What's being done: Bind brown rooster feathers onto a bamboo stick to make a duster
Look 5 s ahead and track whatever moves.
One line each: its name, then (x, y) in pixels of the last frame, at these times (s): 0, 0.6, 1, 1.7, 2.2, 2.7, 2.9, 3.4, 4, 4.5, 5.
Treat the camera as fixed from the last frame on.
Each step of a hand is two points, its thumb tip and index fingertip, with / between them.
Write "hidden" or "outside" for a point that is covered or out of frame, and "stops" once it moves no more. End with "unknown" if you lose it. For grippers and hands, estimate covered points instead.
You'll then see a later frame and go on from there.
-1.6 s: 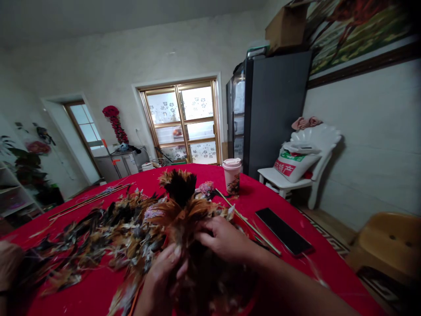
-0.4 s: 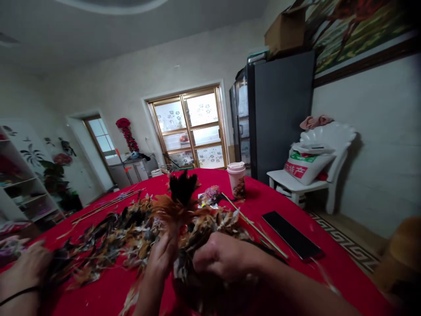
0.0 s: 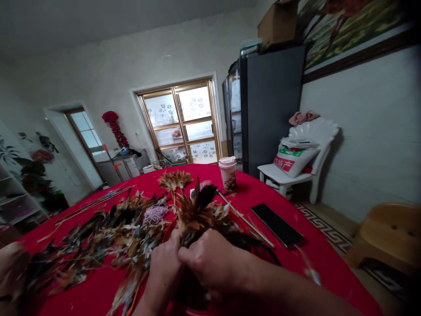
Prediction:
feather duster on bamboo stick: (191, 221) (215, 267) (171, 213) (171, 210) (171, 208) (174, 209) (172, 208) (170, 210) (174, 209) (153, 203) (147, 203)
thin white binding thread: hidden hidden hidden hidden hidden hidden hidden hidden (191, 235) (194, 249) (190, 239)
left hand: (180, 246)/(182, 243) (198, 280)/(202, 285) (167, 236)/(171, 237) unknown
right hand: (193, 271)/(188, 265) (204, 243)/(203, 248) (186, 257)/(189, 261) (189, 238)/(192, 243) (194, 235)/(191, 239) (196, 231)/(191, 237) (195, 233)/(192, 238) (197, 231)/(194, 237) (206, 239)/(199, 248) (208, 234)/(210, 237) (208, 240)/(209, 243)

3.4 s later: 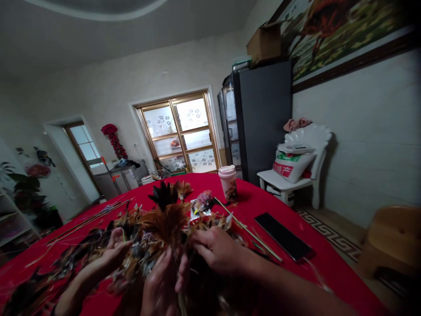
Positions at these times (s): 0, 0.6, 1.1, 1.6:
feather duster on bamboo stick: (169, 225) (173, 224) (151, 219) (145, 218)
thin white binding thread: hidden (191, 252) (196, 268) (191, 257)
left hand: (178, 253)/(176, 253) (181, 247)/(183, 272) (160, 248)/(165, 244) (153, 247)/(158, 238)
right hand: (198, 246)/(195, 253) (208, 256)/(201, 266) (210, 250)/(212, 252) (210, 255)/(212, 259)

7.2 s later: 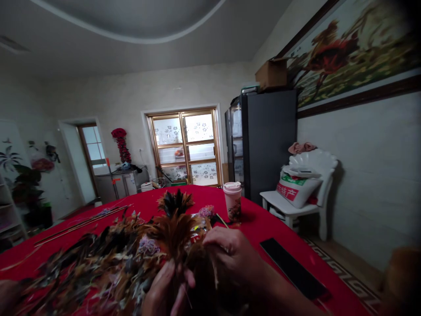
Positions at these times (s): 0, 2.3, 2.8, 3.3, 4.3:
feather duster on bamboo stick: (174, 235) hidden hidden (194, 244) (191, 242)
brown rooster feather: (214, 262) (213, 258) (221, 257) (209, 263) (194, 256)
right hand: (210, 247)/(203, 255) (194, 266)/(193, 275) (206, 258)/(203, 266) (200, 271)/(200, 275) (200, 260)/(198, 262)

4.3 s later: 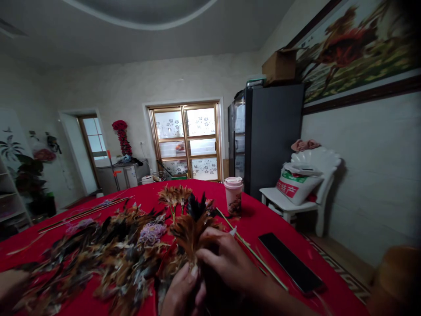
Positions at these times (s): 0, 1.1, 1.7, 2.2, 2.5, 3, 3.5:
feather duster on bamboo stick: (193, 233) (176, 228) (221, 259) (192, 242) (177, 232) (181, 228) (169, 226)
left hand: (200, 267)/(204, 284) (181, 258)/(180, 261) (220, 309)/(218, 304) unknown
right hand: (202, 251)/(199, 253) (204, 258)/(201, 270) (220, 281)/(217, 285) unknown

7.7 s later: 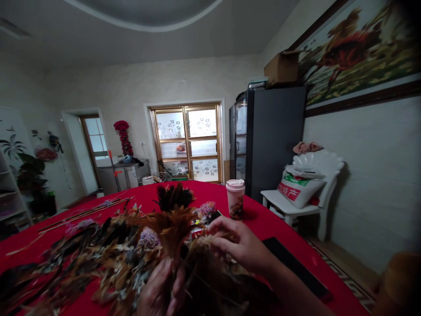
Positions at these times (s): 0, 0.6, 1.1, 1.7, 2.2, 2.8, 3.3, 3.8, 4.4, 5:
feather duster on bamboo stick: (173, 228) (200, 243) (204, 243) (187, 237) (170, 227) (206, 253) (253, 313) (178, 233) (182, 235) (178, 235)
brown rooster feather: (205, 241) (204, 265) (202, 261) hidden hidden hidden hidden hidden hidden hidden
left hand: (174, 255)/(181, 264) (200, 275)/(202, 306) (205, 279)/(210, 296) (189, 262)/(193, 297) (171, 254)/(178, 262) (203, 294)/(200, 303) outside (172, 260)/(178, 276) (179, 270)/(178, 267) (178, 260)/(178, 273)
right hand: (211, 242)/(211, 240) (215, 268)/(214, 277) (208, 278)/(208, 278) (208, 264)/(211, 273) (202, 270)/(196, 278) (209, 313)/(207, 315) unknown

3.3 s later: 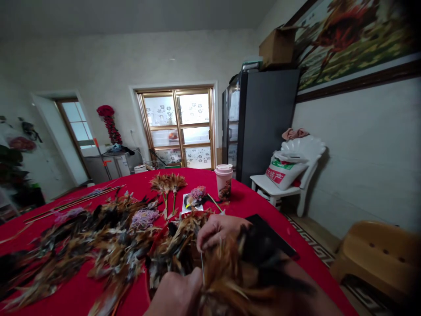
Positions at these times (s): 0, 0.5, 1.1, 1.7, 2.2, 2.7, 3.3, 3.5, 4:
feather duster on bamboo stick: (230, 272) (166, 214) (171, 215) (167, 216) (165, 216) (168, 215) (155, 213) (152, 214) (156, 216)
thin white binding thread: hidden hidden hidden hidden (177, 238) (179, 241) (177, 239) (182, 233) (189, 243)
left hand: (204, 295)/(208, 293) (160, 237)/(166, 249) (168, 245)/(167, 242) (167, 237)/(167, 248) (166, 236)/(169, 244) (170, 236)/(172, 244) (161, 233)/(165, 236) (160, 234)/(161, 238) (162, 234)/(168, 238)

